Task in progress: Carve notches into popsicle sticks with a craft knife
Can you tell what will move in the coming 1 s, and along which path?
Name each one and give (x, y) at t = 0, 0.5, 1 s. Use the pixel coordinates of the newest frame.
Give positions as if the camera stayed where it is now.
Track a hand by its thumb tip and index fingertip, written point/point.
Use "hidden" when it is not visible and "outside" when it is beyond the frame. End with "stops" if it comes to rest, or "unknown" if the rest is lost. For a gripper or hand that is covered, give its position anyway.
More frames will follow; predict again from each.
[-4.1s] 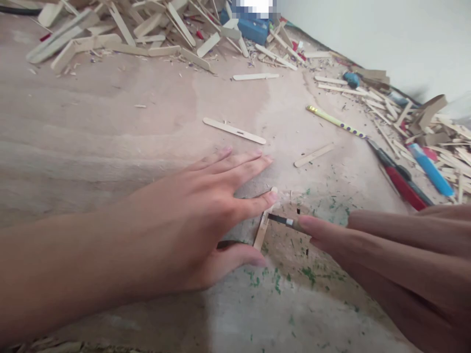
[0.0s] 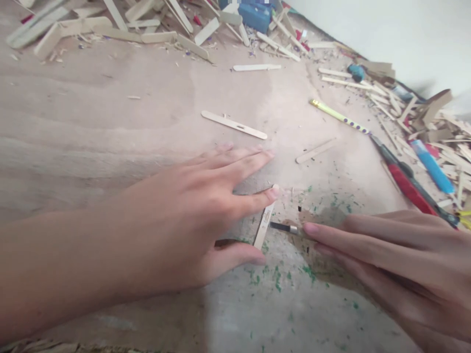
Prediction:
right hand: (347, 248)/(307, 232) (339, 244)/(301, 225) (320, 235)/(299, 223)

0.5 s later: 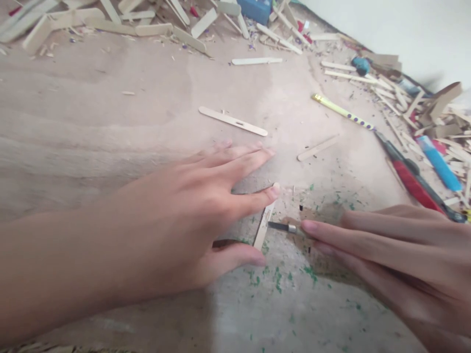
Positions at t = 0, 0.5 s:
right hand: (342, 245)/(302, 225) (322, 235)/(300, 223)

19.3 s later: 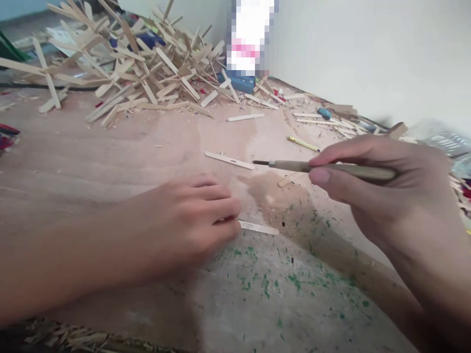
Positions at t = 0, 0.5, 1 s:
wooden popsicle stick: (250, 227) (249, 222) (249, 217)
wooden-handled craft knife: (324, 170) (372, 156) (328, 179)
left hand: (221, 218)/(228, 237) (241, 223)/(249, 212) (252, 242)/(250, 200)
right hand: (303, 174)/(309, 171) (346, 142)/(360, 175) (326, 113)/(349, 210)

